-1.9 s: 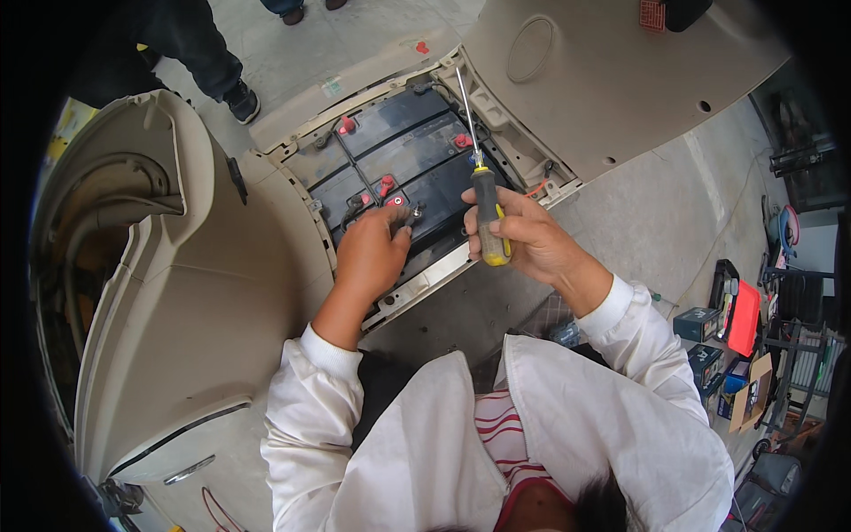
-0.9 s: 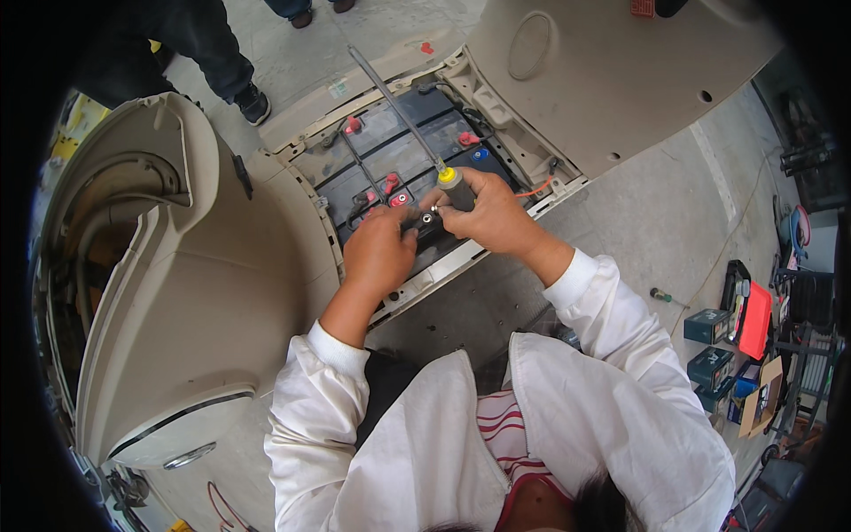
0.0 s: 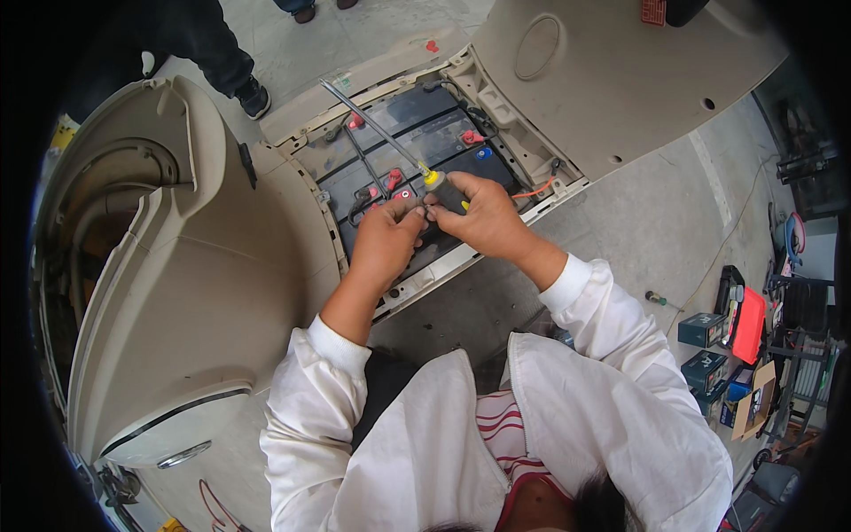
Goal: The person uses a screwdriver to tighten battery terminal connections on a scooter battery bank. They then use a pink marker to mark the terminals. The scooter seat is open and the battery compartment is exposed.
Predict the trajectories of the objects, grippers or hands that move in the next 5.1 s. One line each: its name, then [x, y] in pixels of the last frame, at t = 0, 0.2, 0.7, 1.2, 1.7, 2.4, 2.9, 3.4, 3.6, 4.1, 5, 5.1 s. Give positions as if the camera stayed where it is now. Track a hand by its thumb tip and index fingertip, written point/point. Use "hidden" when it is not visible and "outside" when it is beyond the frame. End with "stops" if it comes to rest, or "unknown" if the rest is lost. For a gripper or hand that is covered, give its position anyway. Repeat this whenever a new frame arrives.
yellow and grey screwdriver: [425, 173] [424, 177] [430, 169] [472, 107] [481, 127] [465, 139] [406, 119] [414, 101] [408, 104] [396, 107] [393, 119] [392, 101]
black battery cable with ring terminal: [414, 217] [413, 216] [414, 213] [390, 204] [391, 205] [391, 205] [388, 207] [391, 203] [392, 203] [397, 199] [395, 213] [392, 219]
left hand: [424, 210]/[432, 203] [423, 209]/[427, 203] [424, 213]/[423, 207] [403, 208]/[391, 205] [405, 207]/[392, 199] [404, 209]/[392, 200] [393, 209]/[384, 201] [400, 208]/[389, 205] [399, 208]/[388, 206] [399, 218]/[399, 198] [398, 239]/[392, 197] [397, 234]/[381, 199]
right hand: [430, 209]/[434, 194] [432, 208]/[440, 190] [435, 200]/[445, 187] [497, 145]/[510, 105] [498, 108]/[506, 70] [480, 133]/[479, 97] [409, 134]/[400, 96] [418, 121]/[399, 82] [419, 118]/[388, 82] [376, 111]/[369, 74] [372, 101]/[388, 66] [378, 106]/[392, 69]

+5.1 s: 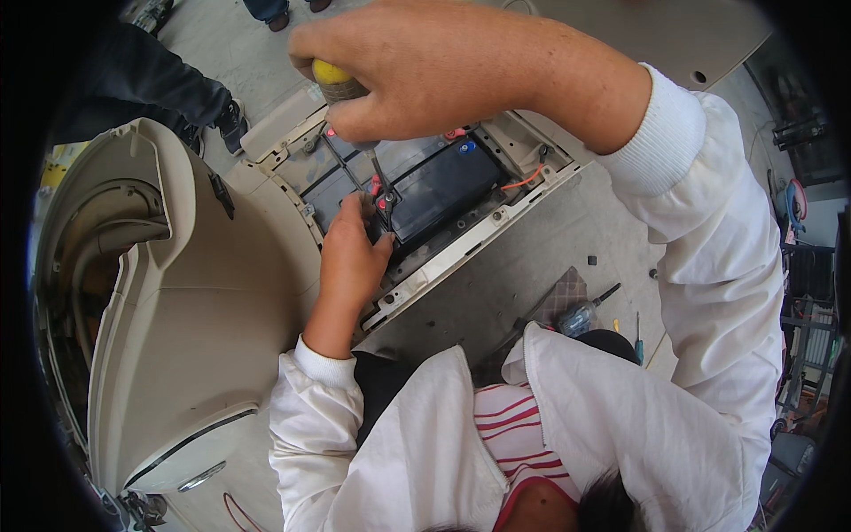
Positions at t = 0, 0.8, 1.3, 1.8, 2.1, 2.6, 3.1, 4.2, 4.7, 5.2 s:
yellow and grey screwdriver: [354, 113] [354, 132] [354, 104] [361, 138] [364, 132] [356, 142] [348, 133] [355, 138] [339, 140] [350, 142]
black battery cable with ring terminal: [382, 223] [390, 210] stops
left hand: [389, 238]/[369, 204] [383, 241]/[387, 212] [385, 240]/[388, 204] stops
right hand: [339, 122]/[351, 79] [322, 121]/[315, 96] [347, 116]/[352, 88] [322, 123]/[333, 89] [353, 111]/[361, 84] [315, 121]/[328, 95] [312, 124]/[330, 92] [316, 118]/[334, 84] [309, 129]/[330, 97] [311, 117]/[340, 85]

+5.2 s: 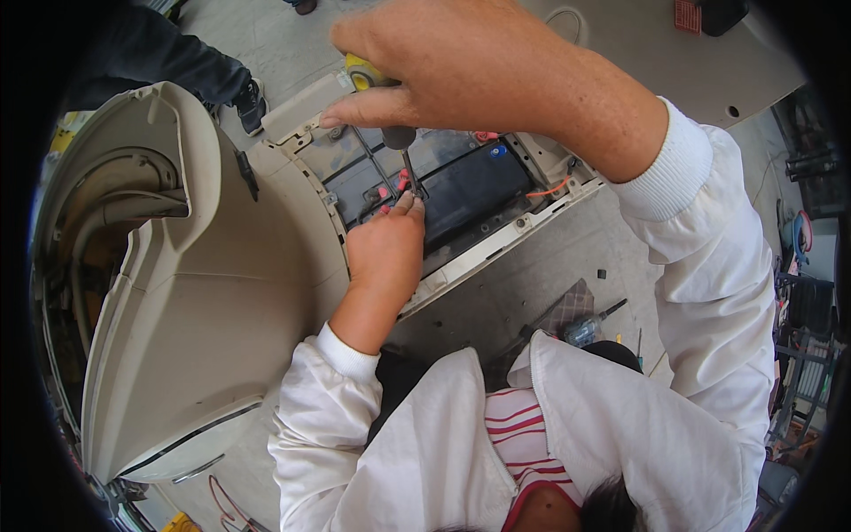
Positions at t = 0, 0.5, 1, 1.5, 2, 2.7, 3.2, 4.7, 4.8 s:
yellow and grey screwdriver: [396, 133] [399, 123] [401, 127] [403, 121] [398, 138] [401, 140] [412, 151] [647, 203] [629, 221]
black battery cable with ring terminal: [418, 202] [418, 201] [416, 201] [409, 218] [410, 210] [419, 205] [411, 212] [396, 211] [398, 214]
left hand: [400, 230]/[416, 202] [403, 231]/[418, 201] [400, 234]/[417, 201] [433, 282]/[421, 229] [443, 263]/[417, 214] [442, 262]/[421, 209] [443, 276]/[420, 224] [443, 274]/[421, 225] [443, 278]/[417, 230]
right hand: [359, 101]/[391, 72] [385, 110]/[398, 73] [388, 109]/[408, 60] [398, 108]/[408, 63] [355, 134]/[362, 95] [347, 8]/[342, 72] [321, 61]/[326, 83] [619, 132]/[606, 134] [597, 180]/[593, 182]

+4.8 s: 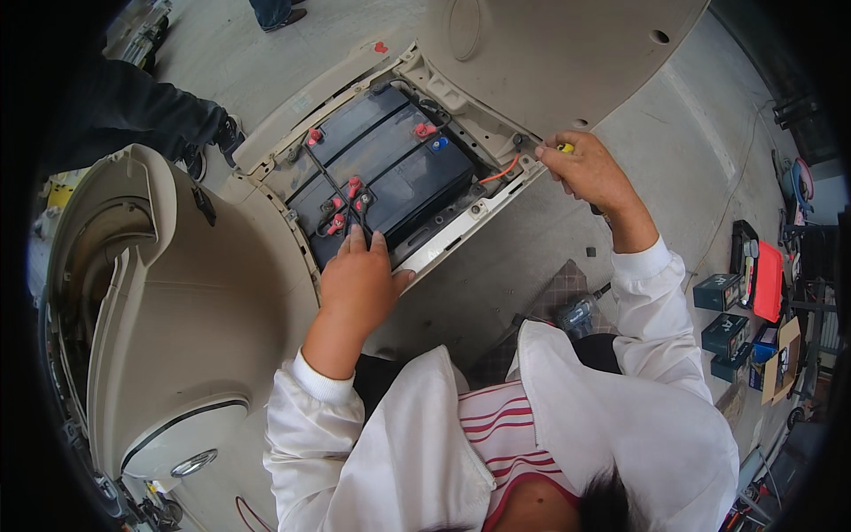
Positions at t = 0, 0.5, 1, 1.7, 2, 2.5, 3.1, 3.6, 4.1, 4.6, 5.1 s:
yellow and grey screwdriver: [585, 186] [541, 177] [514, 163] [484, 150] [480, 164] [490, 145] [450, 74] [441, 77] [424, 69] stops
orange battery cable with ring terminal: [503, 173] [503, 173] [486, 174] [476, 176] [475, 176] [474, 167] [464, 170] [462, 170] [461, 171] [463, 171] hidden
left hand: [405, 274]/[375, 232] [403, 282]/[370, 238] [401, 283]/[371, 238] [418, 206]/[403, 171] [453, 174]/[431, 143] [435, 174]/[439, 172] [439, 184]/[434, 151] stops
right hand: [538, 150]/[541, 154] [520, 170]/[533, 166] [495, 159]/[507, 150] [472, 146]/[474, 140] [465, 156]/[466, 150] [465, 151]/[471, 147] outside/[450, 11] outside/[435, 15] [392, 19]/[439, 10] [401, 25]/[425, 16] [421, 37]/[429, 15]

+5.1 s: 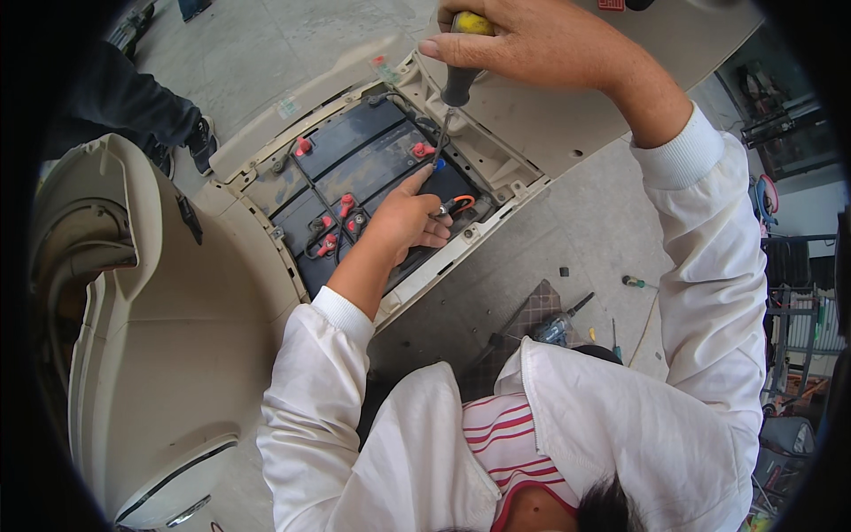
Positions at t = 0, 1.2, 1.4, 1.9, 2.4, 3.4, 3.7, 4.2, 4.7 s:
orange battery cable with ring terminal: hidden [468, 198] [465, 199] [462, 198] [460, 187] [463, 178] stops
right hand: [459, 56]/[466, 34] [469, 65]/[464, 36] [470, 66]/[463, 38] [472, 67]/[469, 37] [468, 59]/[477, 33] [474, 52]/[488, 33] [477, 51]/[490, 34] [472, 48]/[488, 32] [466, 50]/[480, 29]

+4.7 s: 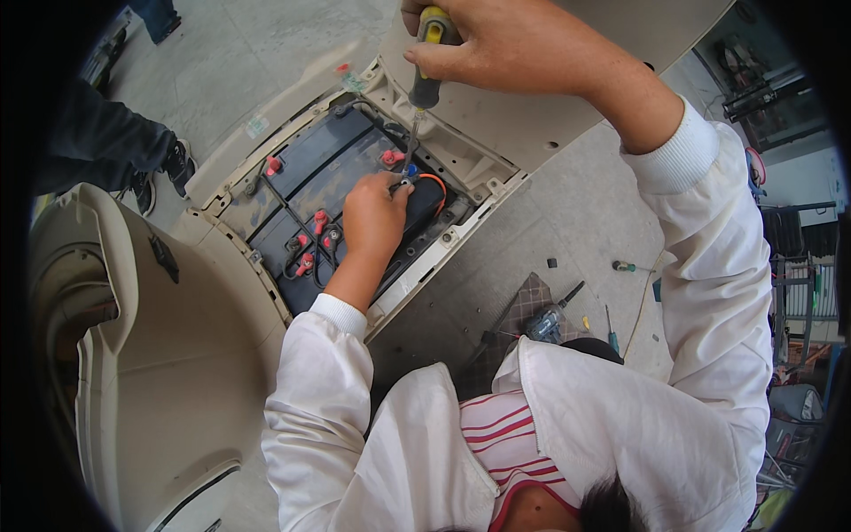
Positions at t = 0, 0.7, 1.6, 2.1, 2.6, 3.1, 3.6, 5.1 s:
yellow and grey screwdriver: [425, 88] [436, 90] [432, 95] [421, 104] [435, 92] [452, 97] [446, 94] [416, 92]
left hand: [407, 188]/[397, 181] [407, 188]/[398, 179] [407, 187]/[398, 178] [406, 188]/[398, 178] [406, 187]/[398, 178] [400, 186]/[397, 175] [395, 173]/[394, 163] [406, 176]/[399, 165]
right hand: [418, 54]/[434, 28] [442, 64]/[448, 35] [439, 78]/[439, 43] [425, 81]/[425, 40] [457, 84]/[438, 47] [481, 82]/[467, 45] [476, 79]/[457, 39] [405, 60]/[416, 35]

